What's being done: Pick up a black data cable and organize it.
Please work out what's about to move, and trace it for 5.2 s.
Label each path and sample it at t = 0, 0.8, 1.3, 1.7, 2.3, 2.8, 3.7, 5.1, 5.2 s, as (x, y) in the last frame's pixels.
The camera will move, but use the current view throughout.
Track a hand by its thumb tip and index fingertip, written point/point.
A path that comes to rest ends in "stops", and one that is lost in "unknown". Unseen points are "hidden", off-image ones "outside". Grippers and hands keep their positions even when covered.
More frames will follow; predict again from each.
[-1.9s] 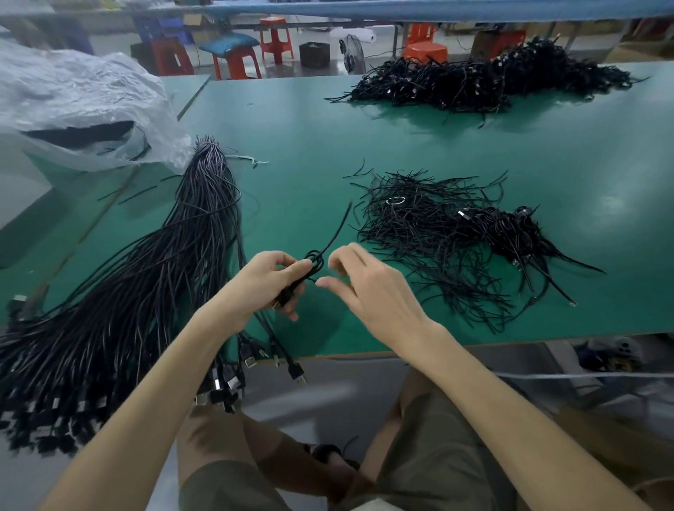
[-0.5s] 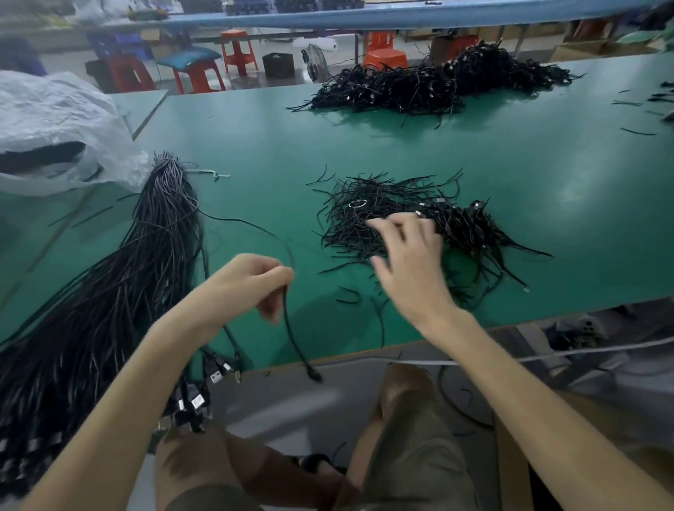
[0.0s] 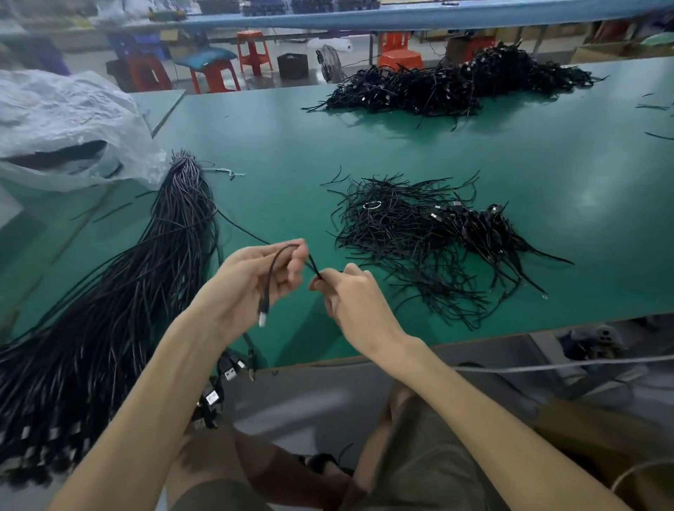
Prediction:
black USB data cable: (313, 268) (290, 294) (291, 302) (311, 279) (266, 268) (276, 269) (281, 271) (270, 272) (282, 272)
left hand: (296, 254)/(307, 249) (224, 189)/(246, 231) (280, 206)/(312, 227) (317, 306)/(312, 348) (232, 210)/(263, 208) (291, 261)/(309, 282) (298, 249)/(323, 295) (262, 230)/(276, 259) (273, 235)/(289, 262)
right hand: (328, 284)/(314, 283) (322, 312)/(300, 325) (304, 333)/(289, 344) (315, 258)/(343, 285) (286, 259)/(309, 310) (280, 216)/(316, 265) (308, 203)/(320, 260) (257, 291)/(271, 266) (263, 292)/(271, 267)

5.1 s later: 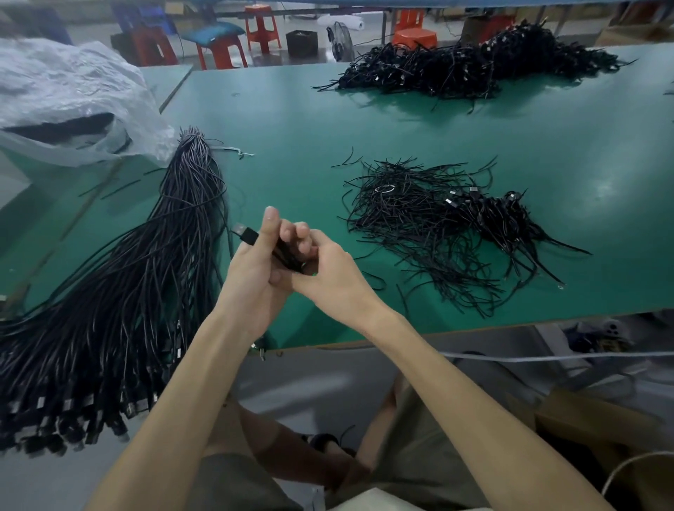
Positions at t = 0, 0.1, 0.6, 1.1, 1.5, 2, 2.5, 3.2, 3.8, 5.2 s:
black USB data cable: (284, 253) (296, 254) (298, 244) (295, 249) (308, 241) (310, 248) (301, 264) (324, 265) (301, 234) (304, 239)
black twist tie: hidden hidden hidden hidden hidden hidden hidden hidden (374, 276) (325, 231)
left hand: (277, 210)/(291, 240) (288, 215)/(305, 243) (315, 250)/(333, 255) (313, 261)/(326, 273) (320, 255)/(338, 260) (309, 262)/(316, 260) (318, 275)/(314, 267) (321, 264)/(313, 286) (294, 237)/(295, 265) (297, 240)/(296, 266)
right hand: (270, 272)/(284, 247) (276, 273)/(284, 248) (299, 275)/(294, 244) (297, 281)/(297, 249) (304, 271)/(315, 241) (306, 280)/(313, 252) (319, 274)/(318, 279) (336, 266)/(331, 266) (385, 281)/(390, 271) (340, 235)/(340, 235)

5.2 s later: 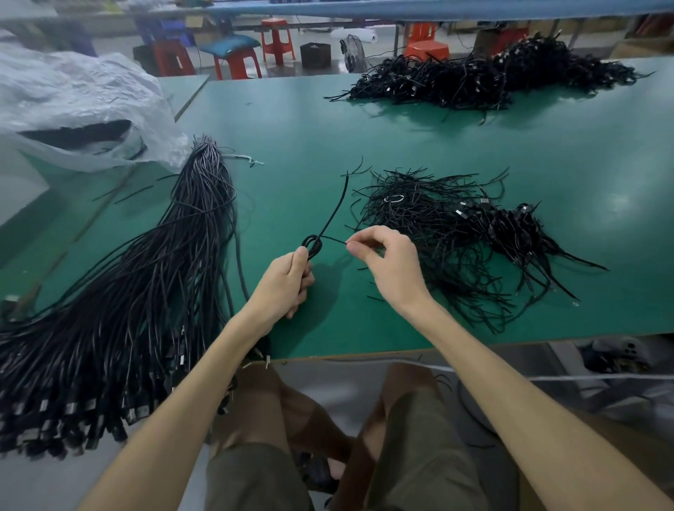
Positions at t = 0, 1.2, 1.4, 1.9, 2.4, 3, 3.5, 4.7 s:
black USB data cable: (312, 247) (315, 246) (310, 246) (306, 245) (311, 254) (306, 251) (301, 257) (319, 253)
black twist tie: (334, 239) (299, 244) (298, 245) (311, 258) hidden hidden hidden hidden
left hand: (305, 248)/(304, 274) (306, 243)/(306, 275) (300, 243)/(299, 273) (297, 242)/(295, 271) (303, 251)/(309, 270) (297, 242)/(292, 276) (295, 256)/(289, 277) (306, 252)/(315, 249)
right hand: (348, 244)/(348, 244) (308, 253)/(328, 251) (308, 256)/(325, 254) (335, 241)/(351, 220) (296, 273)/(294, 254) (304, 269)/(312, 265) (298, 269)/(309, 275) (330, 251)/(338, 276)

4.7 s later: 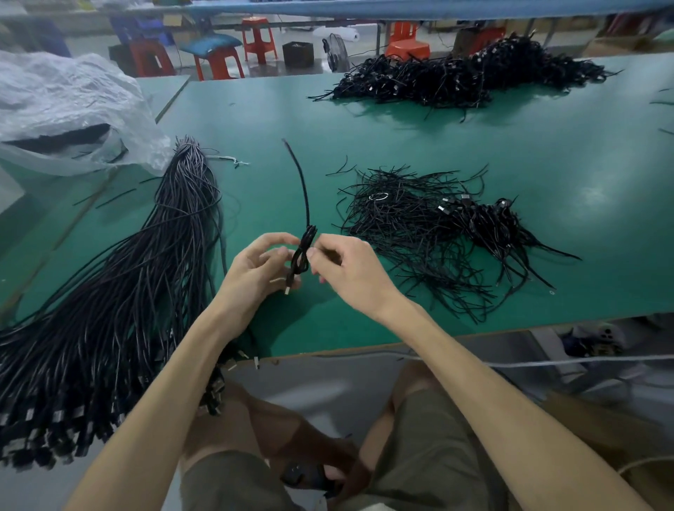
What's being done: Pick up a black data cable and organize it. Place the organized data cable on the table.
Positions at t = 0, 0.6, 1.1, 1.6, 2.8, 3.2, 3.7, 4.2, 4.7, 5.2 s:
black USB data cable: (302, 251) (306, 259) (305, 240) (313, 267) (312, 265) (311, 264) (302, 280) (329, 242) (473, 207) (479, 213)
left hand: (290, 250)/(299, 248) (317, 273)/(327, 230) (304, 235)/(297, 260) (307, 259)/(311, 254) (304, 258)/(308, 257) (309, 286)/(329, 252) (317, 253)/(287, 285) (330, 231)/(324, 250) (229, 271)/(201, 279) (224, 288)/(208, 292)
right hand: (313, 249)/(321, 272) (317, 252)/(324, 275) (317, 253)/(324, 273) (330, 270)/(338, 280) (327, 259)/(334, 271) (329, 257)/(331, 268) (324, 275)/(328, 285) (326, 250)/(332, 250) (449, 200)/(457, 195) (474, 227)/(483, 218)

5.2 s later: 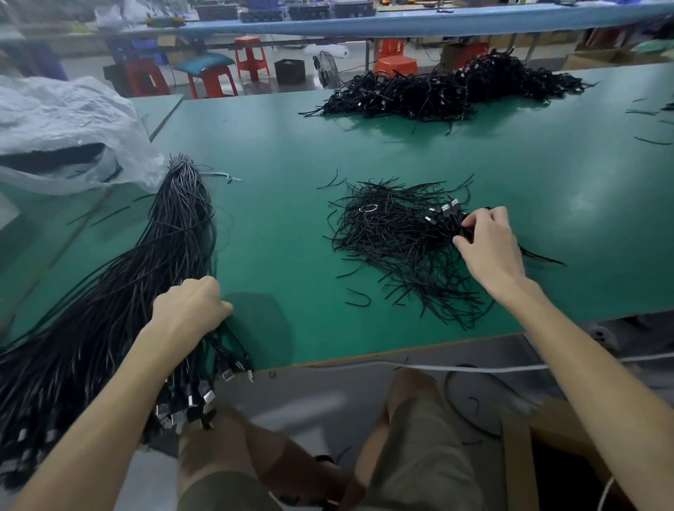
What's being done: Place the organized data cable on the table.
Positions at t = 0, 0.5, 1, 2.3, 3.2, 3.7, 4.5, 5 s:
black USB data cable: hidden (255, 280) (248, 267) (243, 307) (303, 340) (316, 285) (297, 275) (293, 284)
left hand: (218, 303)/(201, 307) (244, 263)/(229, 276) (258, 282)/(246, 295) (225, 267)/(215, 252) (305, 246)/(329, 268) (245, 222)/(254, 233) (307, 329)/(294, 355) (297, 302)/(314, 318)
right hand: (460, 236)/(469, 228) (368, 258)/(363, 233) (272, 296)/(270, 291) (312, 268)/(296, 306) (315, 265)/(317, 297) (307, 293)/(308, 323) (289, 270)/(299, 280) (273, 279)/(284, 294)

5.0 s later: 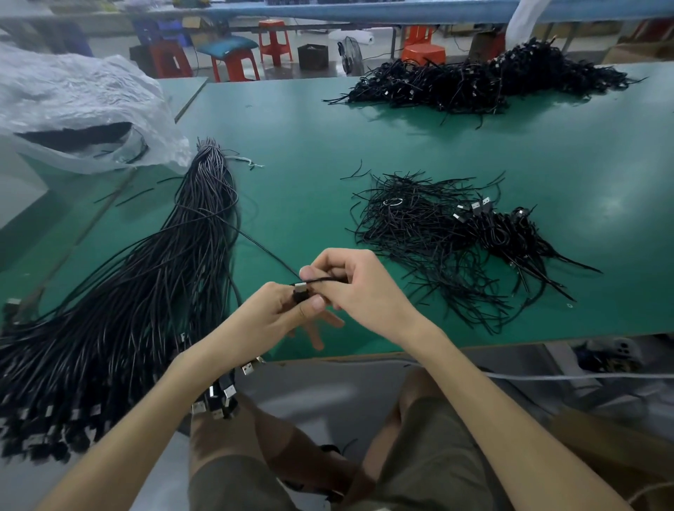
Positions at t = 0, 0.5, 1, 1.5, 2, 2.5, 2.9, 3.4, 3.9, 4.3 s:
black USB data cable: (321, 279) (320, 279) (273, 277) (316, 304) (291, 281) (277, 274) (291, 280) (278, 282) (260, 266) (289, 282)
left hand: (326, 298)/(341, 315) (316, 292)/(318, 323) (255, 233)/(313, 232) (346, 324)/(321, 367) (321, 290)/(297, 314) (267, 243)/(304, 242) (282, 237)/(264, 306) (299, 278)/(315, 307) (246, 232)/(265, 224) (267, 232)/(263, 255)
right hand: (302, 273)/(312, 289) (310, 274)/(313, 288) (287, 285)/(290, 326) (312, 258)/(336, 306) (302, 247)/(333, 293) (290, 253)/(302, 298) (299, 253)/(327, 290) (293, 241)/(305, 286) (284, 273)/(293, 289) (270, 313)/(282, 268)

